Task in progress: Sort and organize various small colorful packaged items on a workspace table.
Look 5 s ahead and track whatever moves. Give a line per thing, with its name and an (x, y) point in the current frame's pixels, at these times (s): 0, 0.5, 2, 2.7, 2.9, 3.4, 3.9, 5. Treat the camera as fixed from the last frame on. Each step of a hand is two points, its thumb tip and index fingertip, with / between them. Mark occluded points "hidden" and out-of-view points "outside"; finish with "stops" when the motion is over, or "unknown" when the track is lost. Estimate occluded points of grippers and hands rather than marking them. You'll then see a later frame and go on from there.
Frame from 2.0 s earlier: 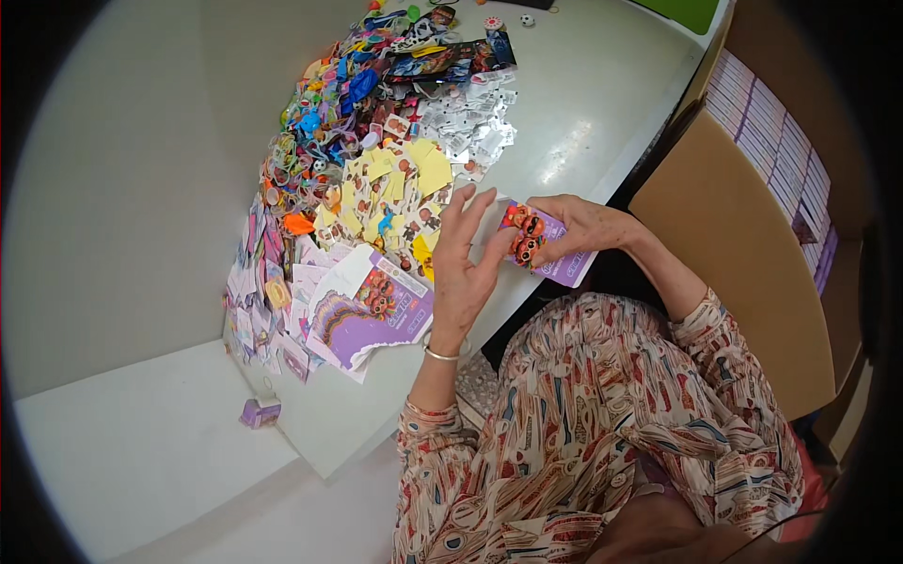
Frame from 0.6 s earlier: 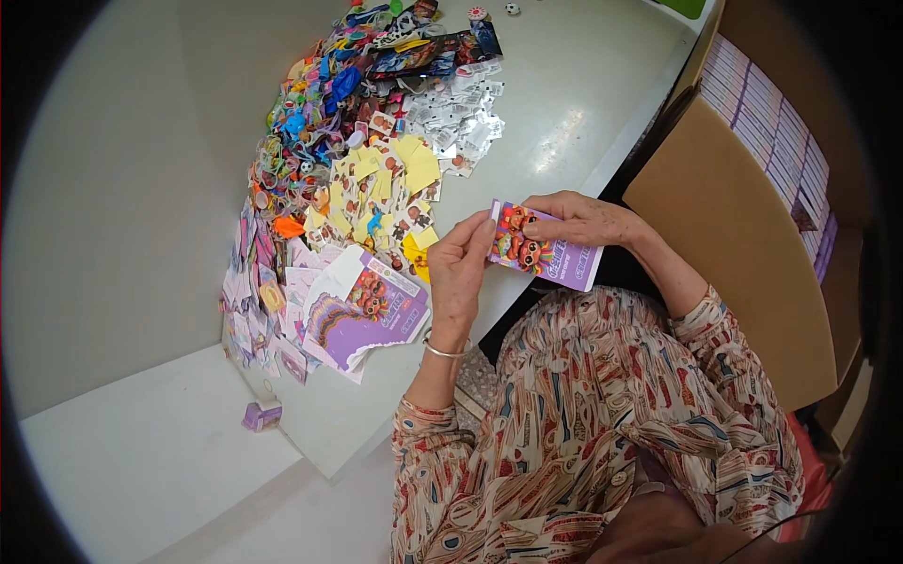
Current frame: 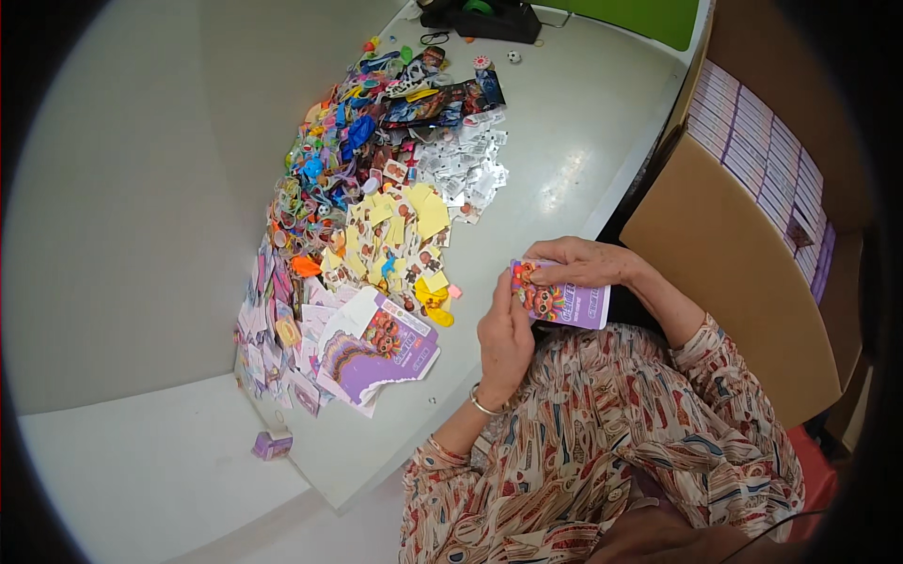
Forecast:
purple cartoon box: (559, 295) (540, 212) (534, 185) (538, 189) (530, 196) (541, 194) (536, 195) (515, 187)
small silver packet: hidden hidden (442, 202) (447, 193) (460, 192) (453, 180) hidden hidden
left hand: (516, 295)/(504, 265) (512, 230)/(518, 213) (433, 193)/(439, 190) (438, 187)/(434, 179) (454, 190)/(450, 179) (435, 176)/(434, 164) (435, 225)/(425, 218) (409, 210)/(409, 206)
right hand: (532, 274)/(525, 273) (529, 267)/(523, 194) (566, 211)/(554, 162) (564, 212)/(552, 165) (559, 219)/(546, 173) (560, 226)/(553, 174) (548, 234)/(547, 180) (518, 238)/(498, 175)

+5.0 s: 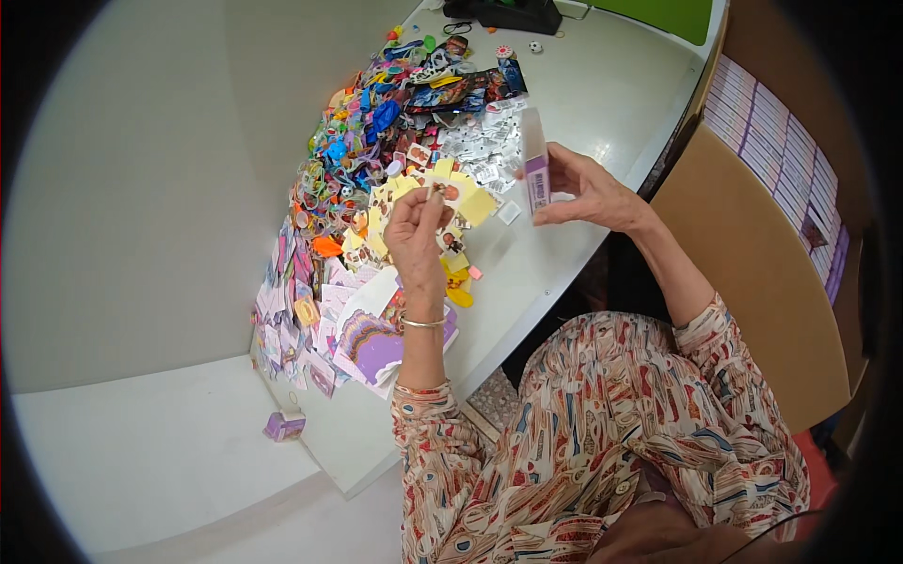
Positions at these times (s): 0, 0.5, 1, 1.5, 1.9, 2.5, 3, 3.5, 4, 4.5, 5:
purple cartoon box: (536, 172) (486, 215) (467, 221) (469, 213) (482, 206) (480, 226) (484, 230) (486, 230) (491, 227) (490, 223) (501, 232)
hot pink patterned card: hidden hidden hidden hidden hidden hidden (295, 270) (365, 254) (396, 245) (413, 240) (436, 232)
lavender-blue card: hidden hidden hidden hidden hidden hidden hidden (355, 238) (379, 234) (424, 223) hidden
small cartoon sticker: (444, 192) (429, 205) (407, 221) hidden hidden hidden hidden hidden hidden hidden hidden
left hand: (432, 193)/(432, 188) (417, 205)/(420, 203) (397, 230)/(391, 223) (389, 166)/(381, 164) (385, 160)/(381, 161) (320, 260)/(313, 261) (290, 278)/(287, 282) (351, 247)/(352, 251) (366, 232)/(367, 241) (405, 239)/(388, 232) (476, 247)/(473, 239)
right hand: (539, 221)/(520, 160) (493, 267)/(461, 208) (480, 263)/(479, 204) (487, 248)/(488, 189) (494, 244)/(499, 189) (498, 256)/(494, 200) (498, 262)/(493, 194) (508, 259)/(500, 203) (516, 257)/(510, 204) (515, 253)/(510, 199) (529, 257)/(519, 205)

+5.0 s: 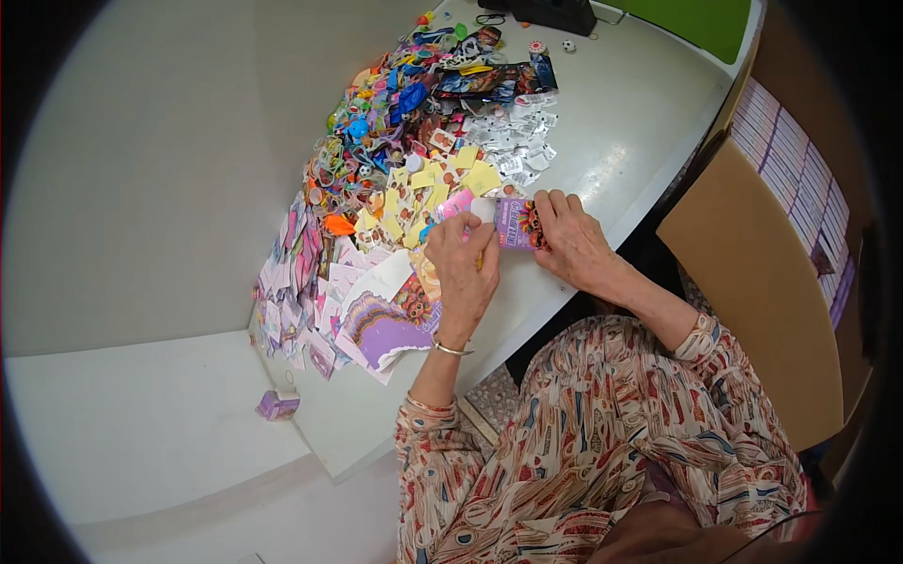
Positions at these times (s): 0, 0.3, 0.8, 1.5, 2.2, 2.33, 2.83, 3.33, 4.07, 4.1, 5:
purple cartoon box: (519, 224) (517, 213) (532, 202) (526, 194) (527, 204) (533, 205) (529, 211) (528, 218) (536, 200) (545, 192) (527, 201)
small gray plastic trinket: hidden hidden hidden (474, 171) (476, 200) (472, 192) (496, 204) (502, 203) hidden hidden hidden
left hand: (494, 237)/(492, 228) (486, 220)/(486, 214) (454, 185)/(457, 185) (478, 184)/(462, 162) (457, 196)/(470, 183) (457, 192)/(466, 179) (481, 199)/(486, 194) (495, 202)/(491, 196) (482, 197)/(479, 191) (458, 190)/(458, 186) (375, 213)/(371, 215)
right hand: (545, 252)/(540, 199) (544, 245)/(539, 189) (555, 237)/(556, 185) (552, 227)/(557, 184) (554, 237)/(559, 192) (558, 239)/(561, 191) (555, 245)/(554, 192) (552, 251)/(550, 199) (552, 237)/(558, 181) (553, 232)/(561, 177) (544, 236)/(551, 182)

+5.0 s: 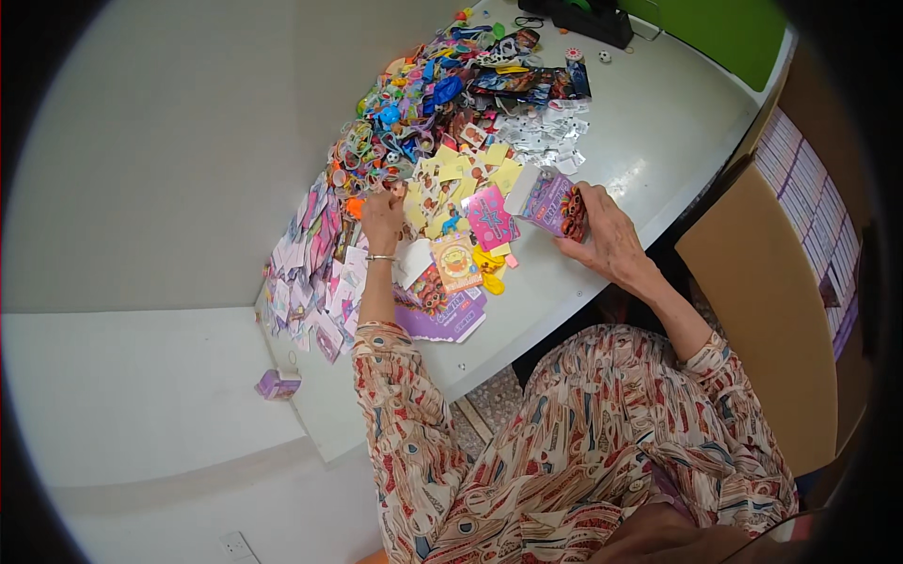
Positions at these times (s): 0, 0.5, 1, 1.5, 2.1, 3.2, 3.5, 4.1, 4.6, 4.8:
purple cartoon box: (553, 204) (550, 208) (563, 217) (567, 216) (577, 216) (591, 229) (593, 229) (592, 224) stops
small plastic toy ring: hidden (431, 174) (534, 195) hidden hidden hidden hidden hidden hidden hidden
left hand: (397, 201)/(393, 203) (421, 166)/(425, 159) (528, 222)/(534, 210) (565, 223)/(559, 200) (563, 238)/(550, 203) (584, 220)/(583, 212) (583, 216)/(582, 204) (578, 237)/(572, 216) (584, 223)/(580, 204) (584, 219)/(581, 200)
right hand: (566, 240)/(578, 188) (564, 244)/(575, 192) (572, 249)/(585, 202) (573, 248)/(585, 188) (575, 244)/(591, 185) (581, 257)/(599, 193) (583, 254)/(597, 193) (586, 250)/(600, 192) (581, 250)/(600, 180) (579, 251)/(599, 182)

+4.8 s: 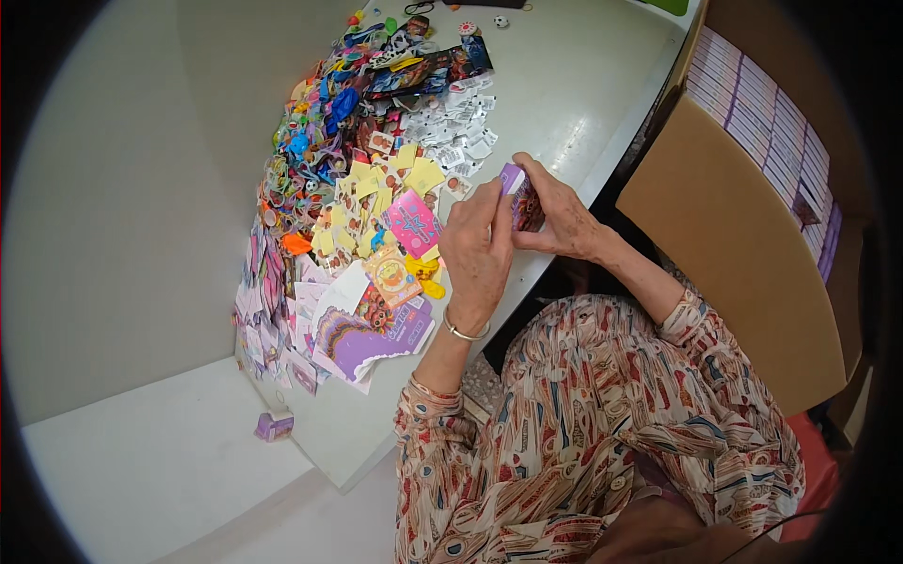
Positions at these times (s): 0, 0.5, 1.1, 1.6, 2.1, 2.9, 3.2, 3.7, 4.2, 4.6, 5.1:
purple cartoon box: (521, 199) (520, 200) (527, 199) (567, 102) (574, 110) stops
purple cartoon box: (385, 310) (385, 310) (385, 310) (385, 310) (381, 313) (453, 238) (490, 251) (503, 266) (511, 264) (515, 267) (530, 270)
left hand: (505, 202)/(497, 183) (498, 207)/(492, 177) (518, 222)/(511, 179) (391, 291)/(353, 273) (379, 311)/(354, 305) (437, 250)/(407, 223) (464, 267)/(449, 230) (485, 288)/(469, 230) (459, 254)/(465, 235) (472, 258)/(468, 235) (492, 281)/(483, 245)
right hand: (513, 233)/(515, 157) (510, 235)/(513, 161) (517, 232)/(510, 169) (556, 130)/(562, 63) (477, 266)/(460, 214) (458, 262)/(463, 197) (491, 288)/(477, 235) (505, 298)/(487, 254) (509, 293)/(493, 251) (514, 298)/(506, 257) (521, 299)/(516, 256)

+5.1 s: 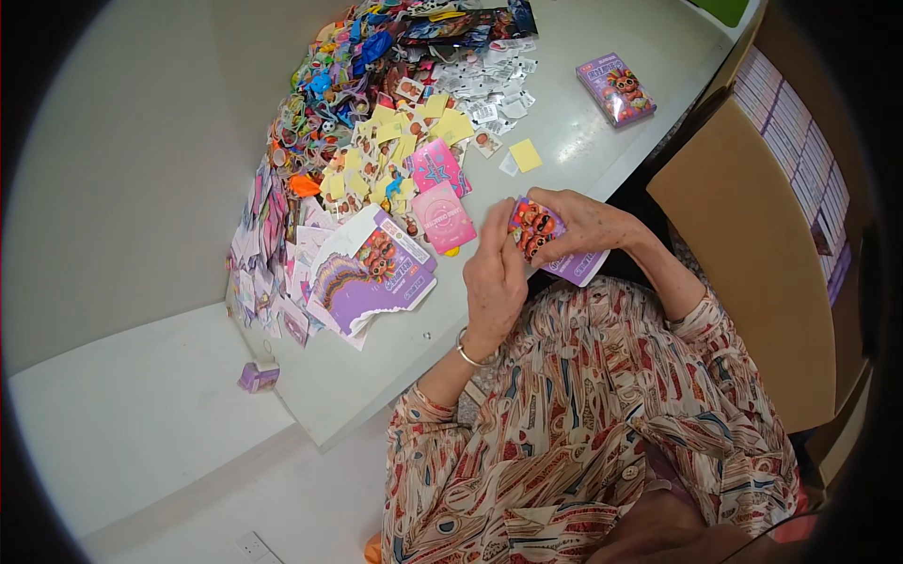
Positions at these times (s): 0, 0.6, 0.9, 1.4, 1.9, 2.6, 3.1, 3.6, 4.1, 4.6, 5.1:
purple cartoon box: (552, 238) (553, 180) (540, 174) (529, 182) (569, 155) (589, 140) (595, 142) (577, 156) (570, 169) (567, 155) (563, 157)
orange and light pink card: (443, 217) (443, 217) (447, 221) (472, 187) hidden hidden hidden hidden hidden hidden hidden
small cartoon sticker: (485, 142) (485, 142) (485, 142) (485, 142) (485, 142) (485, 142) (482, 142) (495, 127) (539, 149) (545, 140) hidden
yellow-backed square sticker: (525, 155) (525, 155) (525, 155) (525, 155) (525, 155) (525, 155) (525, 155) hidden hidden hidden (492, 137)
small silver packet: (509, 165) (509, 165) (509, 165) (509, 165) (509, 165) hidden hidden (506, 145) hidden hidden hidden
left hand: (509, 244)/(505, 206) (499, 207)/(473, 178) (451, 215)/(426, 189) (442, 171)/(440, 177) (441, 235)/(428, 221) (522, 177)/(511, 164) (508, 177)/(515, 158) (500, 134)/(507, 123) (537, 163)/(537, 151) (488, 152)/(483, 149) (473, 140)/(479, 144)
right hand: (538, 267)/(537, 223) (535, 221)/(545, 145) (551, 211)/(553, 136) (552, 218)/(543, 146) (587, 198)/(594, 126) (602, 180)/(620, 106) (604, 184)/(622, 114) (597, 195)/(605, 134) (589, 204)/(591, 153) (588, 191)/(597, 146) (582, 197)/(592, 147)

